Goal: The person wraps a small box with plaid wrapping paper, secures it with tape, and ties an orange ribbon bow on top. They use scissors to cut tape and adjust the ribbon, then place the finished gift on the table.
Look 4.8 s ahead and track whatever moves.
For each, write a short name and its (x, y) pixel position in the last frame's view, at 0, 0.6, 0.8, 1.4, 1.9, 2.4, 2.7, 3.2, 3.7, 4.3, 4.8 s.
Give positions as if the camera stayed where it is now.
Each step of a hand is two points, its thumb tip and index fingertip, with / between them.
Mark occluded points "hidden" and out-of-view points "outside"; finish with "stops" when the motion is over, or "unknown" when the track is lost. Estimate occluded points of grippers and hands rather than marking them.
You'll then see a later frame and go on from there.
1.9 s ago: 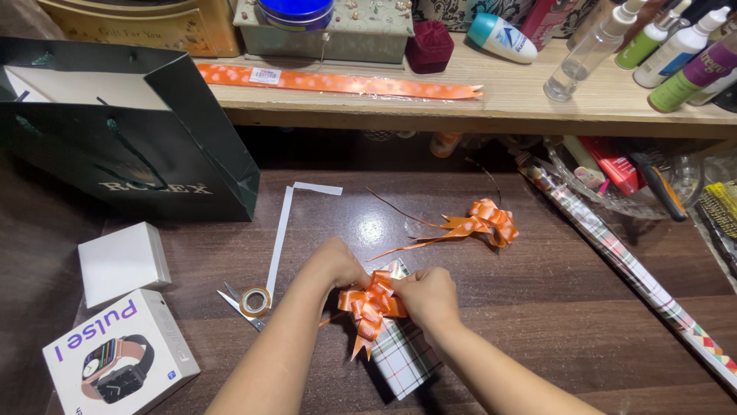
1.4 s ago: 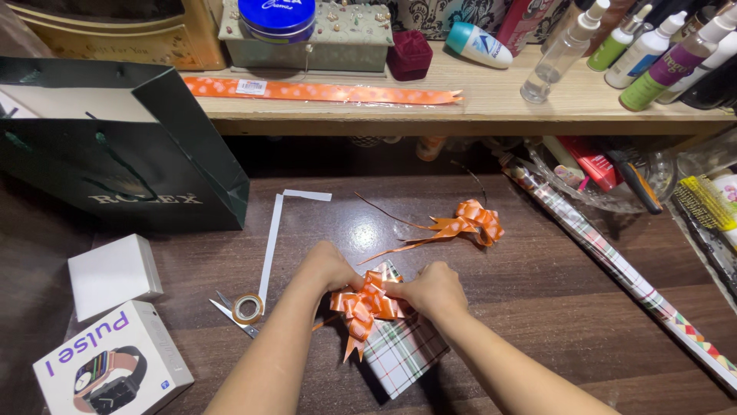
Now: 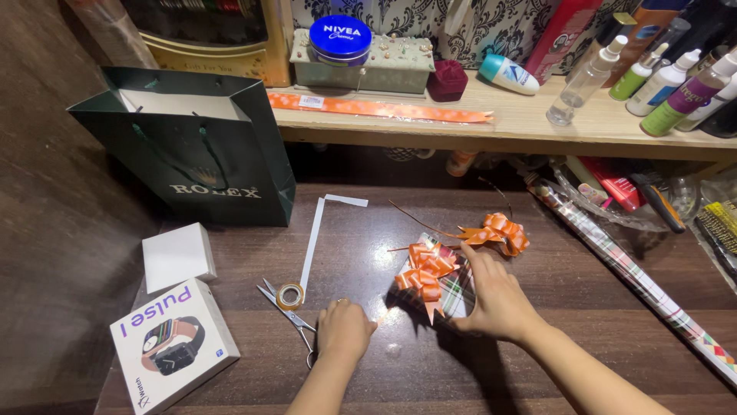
small roll of tape: (290, 295) (286, 298) (289, 298) (279, 279) (238, 276) (227, 260) (231, 252) (224, 249) (232, 260) (242, 291) (221, 297)
left hand: (376, 325)/(362, 323) (292, 319)/(283, 298) (285, 315)/(282, 300) (275, 304)/(268, 291) (239, 299)/(232, 289) (224, 280)/(216, 275) (222, 272)/(214, 266) (221, 271)/(212, 262) (234, 264)/(223, 275) (242, 289)/(251, 269) (226, 296)/(216, 265)
right hand: (453, 323)/(464, 241) (436, 256)/(452, 218) (407, 264)/(417, 224) (288, 291)/(286, 266) (240, 285)/(248, 271) (235, 267)/(243, 256) (242, 259)/(251, 254) (232, 241)/(237, 238) (252, 232)/(260, 236) (289, 256)/(290, 253) (340, 335)/(327, 313)

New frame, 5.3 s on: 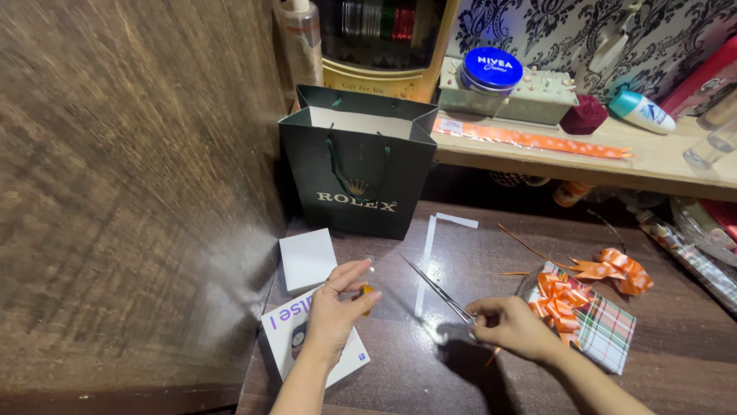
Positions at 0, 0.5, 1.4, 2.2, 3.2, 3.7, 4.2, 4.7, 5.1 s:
plaid-wrapped gift box with orange bow: (579, 318) (579, 318) (579, 318) (579, 318) (587, 297) (593, 312) (612, 320) (593, 318) (588, 311)
small roll of tape: (366, 297) (375, 299) (409, 307) (432, 314) (410, 302) stops
metal scissors: (451, 303) (444, 318) (378, 308) stops
left hand: (379, 298)/(372, 263) (389, 304)/(389, 264) (423, 318)/(411, 252) (446, 326)/(445, 273) (497, 346)/(480, 332) (519, 344)/(507, 337) (529, 345)/(518, 335) (524, 340)/(540, 328) (540, 320)/(542, 311)
right hand: (470, 333)/(465, 317) (467, 354)/(456, 332) (430, 275)/(420, 280) (465, 286)/(459, 290) (586, 318)/(590, 285) (575, 281)/(580, 241) (553, 338)/(521, 275) (578, 336)/(556, 276) (575, 336)/(574, 301)

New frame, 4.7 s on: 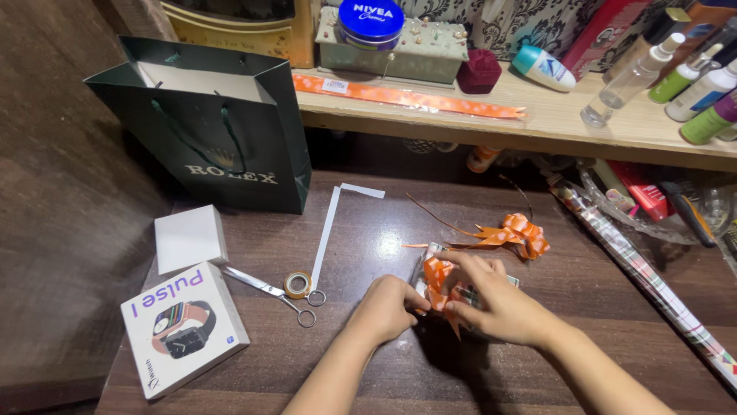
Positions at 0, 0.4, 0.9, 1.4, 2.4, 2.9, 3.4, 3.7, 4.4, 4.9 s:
left hand: (409, 318)/(427, 304) (422, 297)/(426, 287) (412, 304)/(403, 302) (411, 344)/(396, 335) (423, 337)/(421, 326) (426, 317)/(426, 310) (427, 299)/(422, 290) (424, 296)/(418, 284) (424, 297)/(413, 288) (421, 303)/(417, 292)
right hand: (449, 313)/(435, 251) (449, 312)/(452, 275) (454, 311)/(462, 275) (439, 313)/(453, 276) (449, 316)/(461, 274) (450, 321)/(463, 285) (437, 325)/(445, 319) (428, 320)/(436, 321) (423, 306)/(438, 319) (430, 311)/(441, 319)

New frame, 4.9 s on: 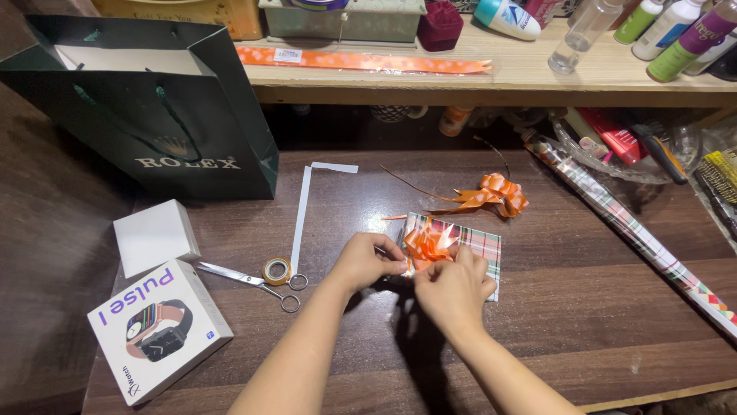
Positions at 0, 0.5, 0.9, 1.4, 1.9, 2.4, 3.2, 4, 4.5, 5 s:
plaid-wrapped gift box with orange bow: (451, 256) (452, 254) (453, 256) (455, 255) (445, 252) (414, 252) (408, 237) stops
loose orange ribbon bow: (499, 195) (499, 195) (499, 195) (499, 195) (499, 195) (499, 195) (471, 207) (410, 185) (579, 146) (734, 127)
white paper strip: (303, 202) (303, 202) (303, 202) (303, 202) (303, 202) (303, 202) (306, 187) (389, 173) (557, 126) (573, 162)
left hand: (405, 270)/(401, 260) (406, 271)/(405, 264) (406, 276)/(409, 268) (404, 299)/(425, 274) (385, 292)/(413, 260) (353, 259)/(353, 216) (309, 220)/(293, 210) (383, 152)/(378, 148) (484, 132)/(481, 113) (536, 123)/(540, 96)
right hand: (415, 277)/(427, 283) (439, 280)/(429, 272) (439, 260)/(436, 253) (455, 264)/(435, 258) (483, 253)/(477, 229) (459, 259)/(452, 232) (480, 204)/(478, 186) (406, 177)/(391, 174) (597, 136)/(590, 124) outside

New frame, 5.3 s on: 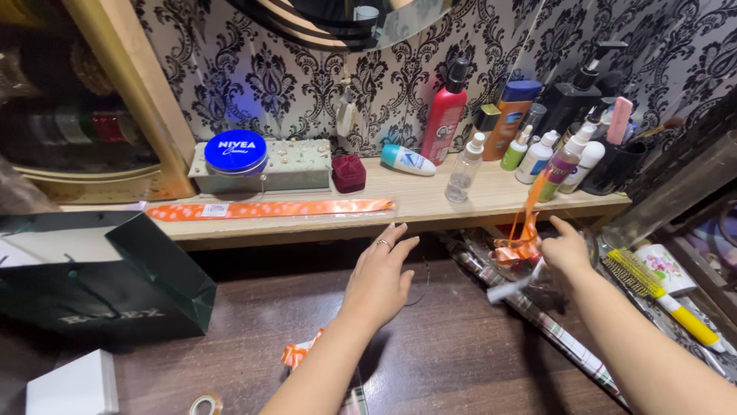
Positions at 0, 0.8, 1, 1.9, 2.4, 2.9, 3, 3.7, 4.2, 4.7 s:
plaid-wrapped gift box with orange bow: (322, 378) (322, 378) (322, 378) (322, 378) (322, 378) (322, 378) (322, 378) (322, 378) outside (321, 407)
loose orange ribbon bow: (522, 243) (539, 267) stops
small roll of tape: (206, 406) (206, 406) outside (282, 325) (371, 202) (417, 192) (415, 187) (409, 195) stops
metal scissors: outside outside outside (219, 337) (374, 207) (390, 198) (391, 193) (387, 200) stops
white paper strip: (515, 285) (549, 299) stops
left hand: (409, 276)/(415, 240) outside/(189, 396) outside/(200, 406) (258, 335)/(262, 326) (353, 218)/(360, 184) (330, 209)/(334, 183) (326, 212)/(329, 186) (281, 377)/(280, 365) (299, 409)/(287, 402) (273, 397)/(259, 386)
right hand: (541, 246)/(552, 222) (308, 331)/(301, 298) (272, 360)/(266, 328) (339, 311)/(338, 271) (388, 210)/(381, 217) (417, 186)/(415, 192) (414, 185)/(413, 189) (341, 319)/(338, 302) (319, 376)/(332, 359) (345, 355)/(349, 343)

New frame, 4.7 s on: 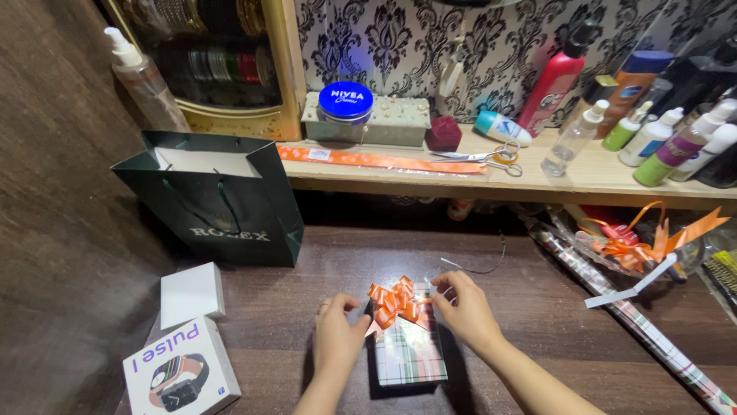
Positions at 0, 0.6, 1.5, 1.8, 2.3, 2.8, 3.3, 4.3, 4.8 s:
plaid-wrapped gift box with orange bow: (407, 335) (407, 335) (407, 335) (410, 338) (406, 320) (427, 321) (427, 305) (391, 291) (385, 288)
left hand: (366, 320)/(355, 309) (347, 270)/(338, 227) (347, 347)/(333, 300) (373, 357)/(368, 339) (390, 349)/(383, 329) (338, 316)/(348, 314) (343, 295)/(365, 281) (321, 289)/(346, 285) (320, 286)/(345, 282)
right hand: (434, 295)/(437, 286) (465, 262)/(473, 228) (486, 333)/(494, 300) (449, 354)/(448, 344) (428, 343)/(438, 318) (483, 325)/(472, 314) (490, 300)/(444, 316) (455, 277)/(433, 301) (410, 297)/(447, 261)

